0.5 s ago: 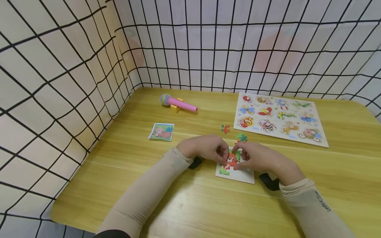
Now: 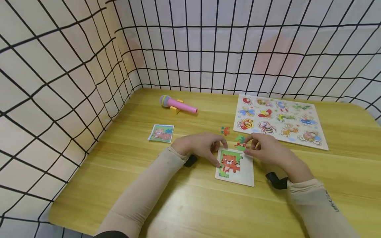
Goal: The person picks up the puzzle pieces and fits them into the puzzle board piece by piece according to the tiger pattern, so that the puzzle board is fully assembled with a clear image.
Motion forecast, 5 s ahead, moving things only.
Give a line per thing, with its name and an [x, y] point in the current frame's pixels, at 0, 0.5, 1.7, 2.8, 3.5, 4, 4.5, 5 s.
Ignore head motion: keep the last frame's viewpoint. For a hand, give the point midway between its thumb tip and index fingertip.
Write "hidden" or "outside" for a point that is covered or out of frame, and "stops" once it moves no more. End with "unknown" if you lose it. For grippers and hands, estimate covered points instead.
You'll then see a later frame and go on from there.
green leaf puzzle piece: [240, 139] [240, 139] [242, 138] [247, 154] [246, 161] [245, 159] stops
right hand: [245, 148] [247, 142] [244, 138] [252, 149] [250, 156] [249, 157] [248, 158] [246, 160]

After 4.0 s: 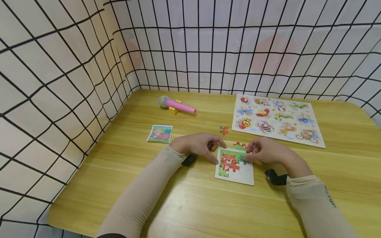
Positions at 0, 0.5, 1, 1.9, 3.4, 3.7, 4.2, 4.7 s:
orange striped tiger back puzzle piece: [224, 130] [224, 130] [224, 130] [224, 130] [225, 133] [225, 132] [223, 132] [235, 157]
left hand: [224, 156] [224, 156] [224, 156] [224, 155] [225, 131] [224, 131] [222, 133] [233, 156]

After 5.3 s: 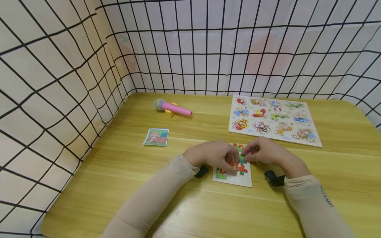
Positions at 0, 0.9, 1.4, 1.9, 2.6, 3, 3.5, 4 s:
orange striped tiger back puzzle piece: [240, 169] [238, 161] [239, 167] [241, 169] stops
left hand: [238, 168] [239, 157] [245, 161] [242, 168] [244, 168] [244, 168] [232, 160] [222, 156]
right hand: [245, 157] [244, 157] [245, 157] [245, 157] [246, 157] [245, 157] [244, 157] [249, 151]

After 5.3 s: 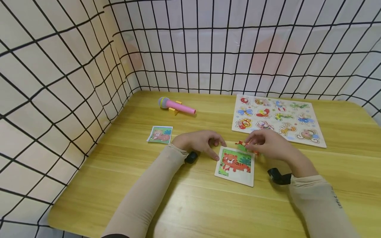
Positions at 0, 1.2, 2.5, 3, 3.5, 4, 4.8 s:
green and orange tiger paws puzzle piece: [242, 145] [233, 169] stops
square tiger puzzle board: [235, 167] [236, 165] [235, 164] [236, 160] stops
right hand: [247, 147] [236, 168] [236, 167] [260, 158] [259, 152] [264, 151] [257, 151]

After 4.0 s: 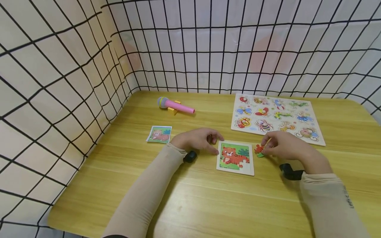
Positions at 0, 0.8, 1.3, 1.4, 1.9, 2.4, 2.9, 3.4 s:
orange and green corner puzzle piece: [260, 151] [253, 149] [246, 165] stops
right hand: [264, 150] [256, 149] [250, 161] [250, 162] [248, 162] [246, 163] [245, 160] [246, 156]

